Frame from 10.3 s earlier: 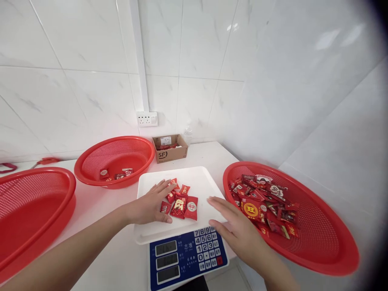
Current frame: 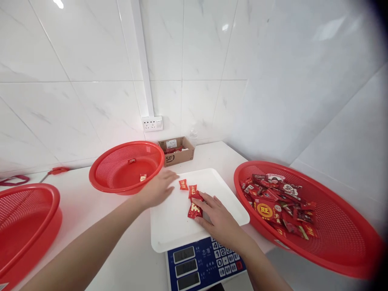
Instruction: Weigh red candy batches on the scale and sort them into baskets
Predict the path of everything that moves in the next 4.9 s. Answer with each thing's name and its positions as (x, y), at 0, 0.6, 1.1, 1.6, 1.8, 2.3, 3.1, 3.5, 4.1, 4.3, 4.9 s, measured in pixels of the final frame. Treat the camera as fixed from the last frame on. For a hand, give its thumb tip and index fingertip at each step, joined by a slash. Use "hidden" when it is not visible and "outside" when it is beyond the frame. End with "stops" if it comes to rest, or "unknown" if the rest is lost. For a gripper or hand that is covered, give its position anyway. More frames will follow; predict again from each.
red candy packet with large gold characters: (195, 209) (195, 209) (195, 209) (195, 209) (195, 209) (194, 208) (182, 209) (181, 206) (187, 202) (190, 204) (196, 217)
red candy packet with round white logo: hidden hidden hidden hidden hidden (205, 202) (197, 203) (192, 211) (192, 214) (193, 215) (178, 214)
left hand: (171, 185)/(177, 177) (151, 169)/(161, 166) (188, 196)/(198, 197) (156, 168)/(161, 165) (182, 194)/(185, 184) (193, 210)/(195, 199) (186, 205)/(189, 202) (192, 207)/(191, 210) (188, 214)/(193, 214) (189, 216)/(194, 213) (187, 213)/(185, 208)

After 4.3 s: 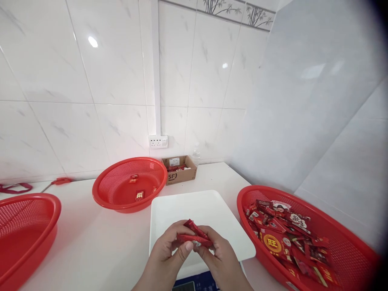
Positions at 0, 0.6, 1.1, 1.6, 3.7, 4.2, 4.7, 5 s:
red candy packet with large gold characters: (193, 227) (198, 244) (197, 240) (194, 243) hidden hidden (186, 246) (185, 245)
red candy packet with round white logo: (195, 242) (179, 239) (180, 243) hidden hidden hidden (194, 269) (195, 260)
left hand: (192, 240)/(197, 238) (189, 238)/(188, 232) (188, 240)/(191, 233) (194, 245)/(195, 247) unknown
right hand: (193, 240)/(188, 230) (201, 249)/(190, 232) (200, 247)/(189, 241) (195, 252)/(190, 248) unknown

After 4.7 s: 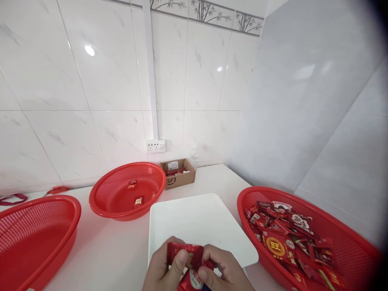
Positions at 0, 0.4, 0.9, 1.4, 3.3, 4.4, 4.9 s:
red candy packet with large gold characters: (186, 255) (185, 254) (163, 224) hidden (147, 180) stops
red candy packet with round white logo: (195, 279) (196, 269) (170, 222) (137, 186) (154, 188) stops
left hand: (187, 246)/(190, 261) (191, 250)/(195, 245) (173, 217)/(171, 221) (139, 179)/(134, 180) unknown
right hand: (197, 269)/(198, 275) (197, 265)/(193, 257) (210, 253)/(204, 242) (221, 255)/(215, 247) (276, 233)/(276, 233) (264, 232)/(258, 222) (264, 205)/(260, 205)

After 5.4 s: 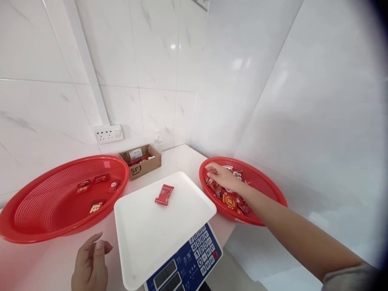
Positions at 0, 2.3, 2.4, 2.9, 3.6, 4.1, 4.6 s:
red candy packet with white rectangular label: hidden (212, 171) (202, 178) (173, 213) (173, 218) stops
small red and gold candy: hidden (224, 167) (215, 172) (184, 209) (185, 205) (184, 200) (185, 212)
handful of red candy packets: hidden (231, 185) (222, 191) (200, 224) (201, 220) (199, 213) (197, 204)
right hand: (209, 173)/(203, 167) (217, 173)/(216, 172) (211, 178)/(209, 177) (184, 215)/(177, 213) (181, 212)/(176, 205) (179, 207)/(181, 202) (181, 193)/(177, 188)

